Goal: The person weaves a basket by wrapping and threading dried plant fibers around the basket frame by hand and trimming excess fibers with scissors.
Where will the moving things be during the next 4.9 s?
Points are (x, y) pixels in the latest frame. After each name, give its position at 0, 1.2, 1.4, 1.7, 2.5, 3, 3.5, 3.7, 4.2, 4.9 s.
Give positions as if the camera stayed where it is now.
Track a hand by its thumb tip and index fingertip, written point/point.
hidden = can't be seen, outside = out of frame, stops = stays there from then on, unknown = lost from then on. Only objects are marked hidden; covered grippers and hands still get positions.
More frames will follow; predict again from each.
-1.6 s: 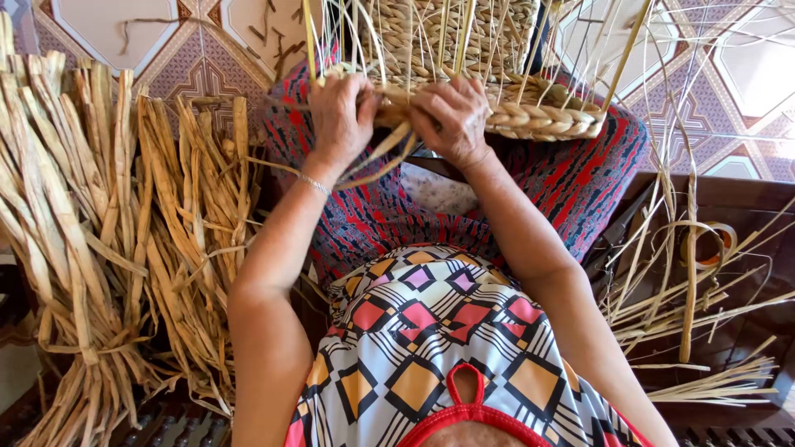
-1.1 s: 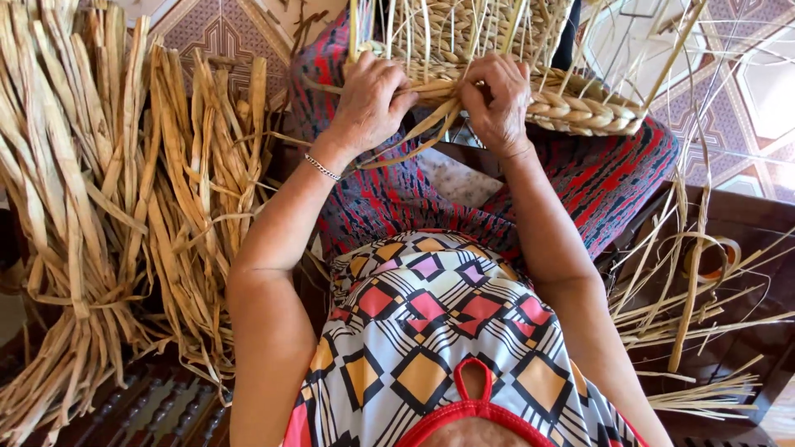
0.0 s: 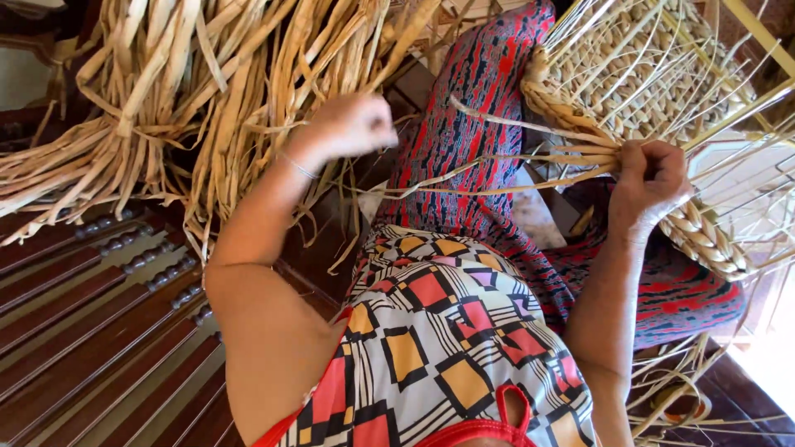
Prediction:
woven basket on metal frame: (646, 106) (699, 138) (688, 136) (687, 134) (702, 134) (702, 137) (698, 139) (692, 140) (704, 137) (707, 138)
long tan dried fiber strand: (404, 43) (462, 91) (453, 98) (460, 100) (463, 102) (454, 137) (419, 147) (415, 147) (439, 135) (496, 23)
left hand: (395, 140)/(377, 136) (635, 151)/(638, 134) (621, 143)/(633, 134) (574, 185)/(583, 143) (617, 145)/(623, 136) (603, 99)/(609, 101) (575, 97)/(623, 72) (563, 111)/(566, 105) (551, 156)/(555, 130) (589, 128)/(591, 118)
right hand: (634, 144)/(639, 154) (636, 167)/(650, 167) (646, 151)/(654, 154) (651, 128)/(675, 119) (639, 134)/(641, 129) (633, 126)/(632, 123) (611, 137)/(614, 133) (615, 122)/(613, 132) (637, 107)/(681, 93) (616, 129)/(627, 120)

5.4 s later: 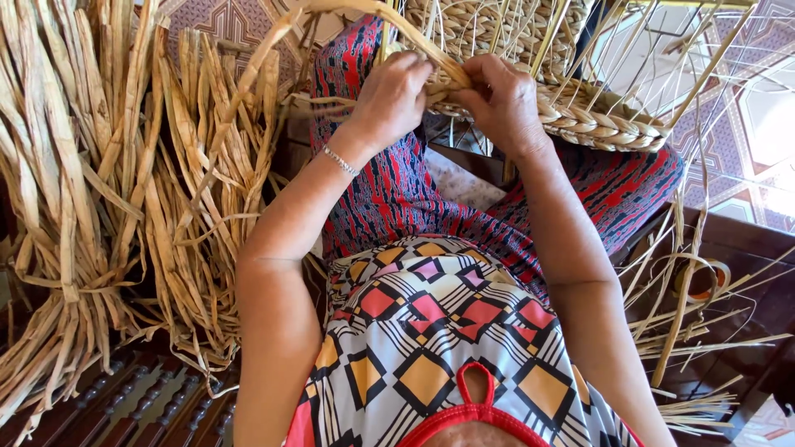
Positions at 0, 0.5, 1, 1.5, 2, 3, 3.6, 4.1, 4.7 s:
long tan dried fiber strand: (298, 15) (259, 15) (246, 9) (291, 38) (278, 118) (267, 91) (271, 120) (281, 142) (286, 141)
left hand: (416, 82)/(425, 71) (429, 58)/(428, 43) (427, 76)/(429, 75) (405, 75)/(397, 67) (399, 95)/(377, 97) (427, 82)/(426, 54) (405, 62)/(418, 70) (430, 126)/(428, 86) (380, 59)/(368, 19)
right hand: (454, 90)/(466, 72) (462, 77)/(463, 74) (459, 76)/(459, 70) (445, 89)/(450, 87) (447, 65)/(451, 76) (441, 76)/(442, 71) (444, 81)/(440, 79) (437, 75)/(439, 81) (425, 84)/(432, 89)

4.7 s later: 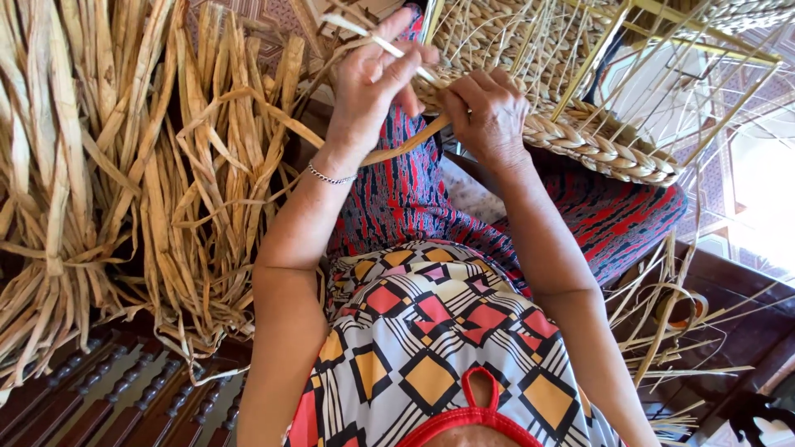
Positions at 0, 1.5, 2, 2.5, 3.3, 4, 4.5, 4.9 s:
woven basket on metal frame: (571, 81) (519, 69) (521, 65) (540, 76) (556, 81) (564, 82) (567, 82) (575, 80)
long tan dried fiber strand: (304, 130) (346, 170) (345, 162) (338, 168) (297, 165) (247, 67) (384, 22) (383, 18)
thick golden dried fiber strand: hidden hidden hidden hidden (305, 70) (384, 89) (268, 109) (311, 173)
right hand: (449, 89)/(455, 94) (461, 85)/(465, 88) (460, 86)/(464, 81) (460, 92)/(465, 88) (466, 84)/(474, 80) (448, 103)/(447, 88) (460, 92)/(462, 89) (458, 85)/(462, 80)

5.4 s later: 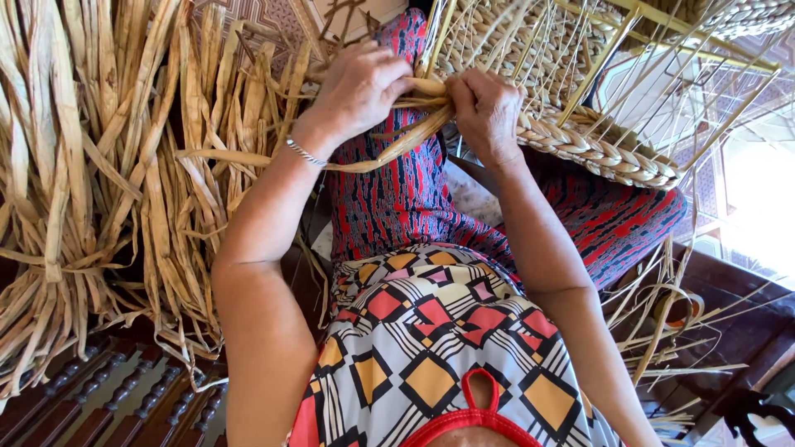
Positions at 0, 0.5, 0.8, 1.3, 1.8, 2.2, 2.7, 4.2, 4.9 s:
long tan dried fiber strand: (420, 86) (363, 48) (364, 48) (290, 113) (401, 70) (422, 86) (412, 80) (366, 103) (344, 74)
thick golden dried fiber strand: (329, 166) (272, 154) (267, 108) (333, 39) (465, 4) (455, 1) outside (339, 79) (536, 23)
left hand: (409, 85)/(404, 78) (432, 142)/(412, 89) (408, 103)/(410, 81) (438, 75)/(423, 57) unknown
right hand: (454, 76)/(461, 91) (455, 71)/(459, 53) (445, 87)/(438, 69) (450, 71)/(454, 70) (462, 63)/(465, 54) (461, 62)/(461, 55) (432, 74)/(436, 77) (425, 73)/(436, 50) (456, 55)/(447, 44)

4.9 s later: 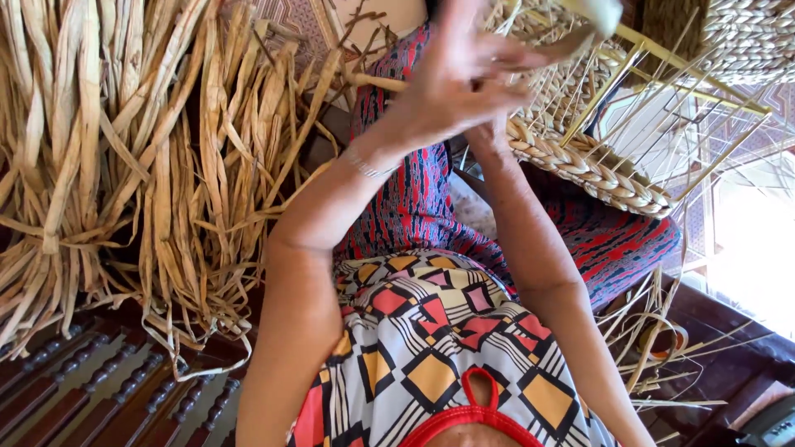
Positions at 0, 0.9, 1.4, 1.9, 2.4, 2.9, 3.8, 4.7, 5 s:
woven basket on metal frame: (581, 112) (570, 116) (567, 111) (571, 105) (573, 105) (577, 107) (589, 107) stops
long tan dried fiber strand: (366, 81) (383, 24) (419, 6) (460, 39) (455, 8) (450, 28) (480, 28) (575, 61) (602, 44)
thick golden dried fiber strand: (559, 50) (550, 87) (546, 77) (545, 77) (471, 47) (508, 121) (534, 274) (562, 273) (565, 256)
left hand: (496, 70)/(491, 16) (429, 74)/(418, 70) (437, 62)/(431, 60) (433, 79)/(445, 74) (444, 69)/(454, 74) (457, 84)/(451, 52) (473, 82)/(466, 83) (469, 92)/(472, 92) (483, 92)/(478, 83)
right hand: (476, 73)/(468, 62) (464, 68)/(459, 71) (461, 95)/(461, 62) (455, 93)/(471, 57) (466, 73)/(468, 56) (503, 128)/(529, 84) (496, 190)/(488, 178) (473, 101)/(475, 95) (498, 99)/(504, 82)

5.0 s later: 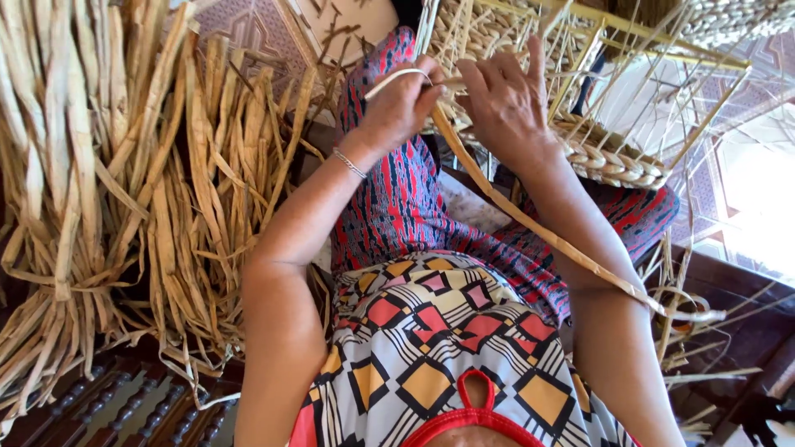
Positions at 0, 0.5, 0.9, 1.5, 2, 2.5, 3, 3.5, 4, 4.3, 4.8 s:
long tan dried fiber strand: (553, 22) (559, 40) (503, 141) (561, 161) (574, 179) (660, 171) (667, 153) (660, 144) (650, 151) (643, 161) (656, 132)
thick golden dried fiber strand: (553, 238) (549, 237) (549, 257) (544, 242) (541, 272) (571, 240) (572, 215) (564, 220) (530, 248) (527, 265) (545, 136)
left hand: (447, 88)/(441, 80) (432, 85)/(427, 80) (439, 66)/(445, 21) (447, 81)/(436, 71) (453, 92)/(452, 90) (454, 122)/(453, 110) (448, 108)/(460, 91) (457, 104)/(461, 92) (448, 109)/(436, 116) (454, 90)/(450, 76) (455, 82)/(451, 86)
right hand: (461, 92)/(463, 75) (455, 103)/(473, 112) (509, 160)/(521, 167) (568, 165)/(584, 164) (464, 138)/(471, 131) (474, 80)/(485, 87) (490, 91)/(491, 97) (502, 97)/(502, 103) (469, 99)/(495, 110) (473, 128)/(493, 139) (559, 138)/(567, 140)

